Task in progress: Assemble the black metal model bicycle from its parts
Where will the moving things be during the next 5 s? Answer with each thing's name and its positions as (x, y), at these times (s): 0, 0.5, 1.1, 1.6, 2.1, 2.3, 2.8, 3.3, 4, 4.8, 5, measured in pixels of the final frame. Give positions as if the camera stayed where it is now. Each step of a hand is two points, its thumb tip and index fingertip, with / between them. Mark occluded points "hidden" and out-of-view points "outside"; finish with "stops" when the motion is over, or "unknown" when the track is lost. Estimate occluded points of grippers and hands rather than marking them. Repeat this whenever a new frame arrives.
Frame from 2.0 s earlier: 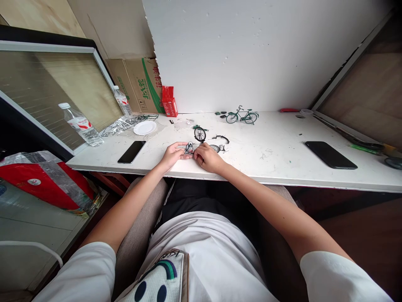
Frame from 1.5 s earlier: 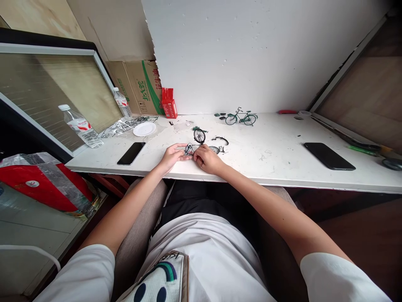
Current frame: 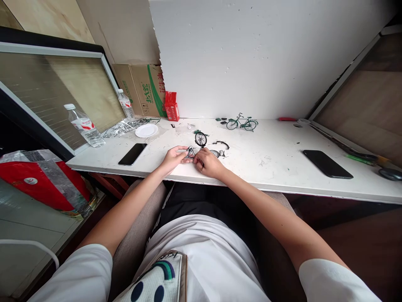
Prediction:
black model bicycle frame with wheel: (196, 147) (196, 147) (196, 148) (196, 148) (193, 146) (191, 143) (185, 140) stops
small thin screwdriver: hidden hidden hidden hidden (202, 148) (206, 145) (225, 142) (236, 144) (236, 143) hidden hidden
right hand: (199, 163)/(195, 164) (201, 162)/(194, 159) (201, 154)/(195, 153) (199, 155)/(203, 144) (201, 150)/(199, 148) (206, 146)/(203, 146) (224, 144)/(221, 145) (233, 146)/(232, 143) (234, 143)/(232, 142) (221, 142)/(217, 140) (220, 144)/(215, 142)

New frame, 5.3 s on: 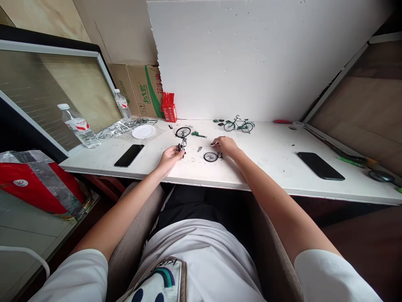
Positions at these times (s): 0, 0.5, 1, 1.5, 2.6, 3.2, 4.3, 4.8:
black model bicycle frame with wheel: (183, 141) (189, 142) (199, 145) (198, 147) (192, 142) stops
left hand: (185, 151)/(183, 149) (191, 154)/(187, 150) (197, 153)/(196, 147) (197, 154)/(196, 149) (193, 147)/(190, 147) stops
right hand: (216, 145)/(213, 145) (202, 142)/(205, 148) (196, 145)/(199, 153) (196, 145)/(201, 153) (222, 153)/(221, 153) (218, 153)/(217, 153) (217, 152)/(219, 152) (216, 149)/(217, 152)

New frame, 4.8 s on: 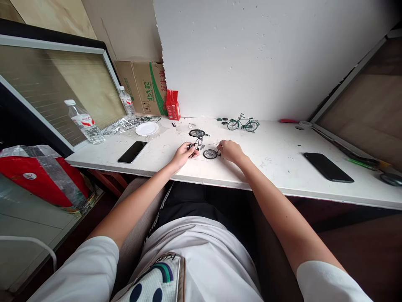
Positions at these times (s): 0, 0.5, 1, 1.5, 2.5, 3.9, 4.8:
small thin screwdriver: hidden (207, 140) (202, 146) (202, 149) (203, 154) (201, 144) (200, 144)
left hand: (197, 146)/(194, 147) (194, 143)/(195, 146) (199, 149)/(202, 150) (199, 149)/(201, 151) (196, 147)/(198, 148) (192, 143)/(191, 147) (193, 143)/(192, 147)
right hand: (219, 147)/(220, 151) (206, 139)/(207, 141) (200, 146)/(200, 148) (198, 147)/(199, 149) (199, 147)/(198, 153) (204, 142)/(202, 143) (203, 142)/(202, 144)

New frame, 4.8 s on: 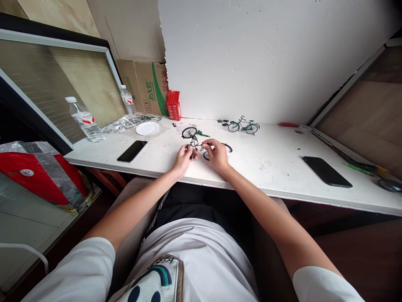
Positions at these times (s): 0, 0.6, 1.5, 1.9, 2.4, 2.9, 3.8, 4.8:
right hand: (204, 143)/(202, 145) (204, 143)/(202, 145) (202, 145)/(201, 147) (202, 147)/(198, 147) stops

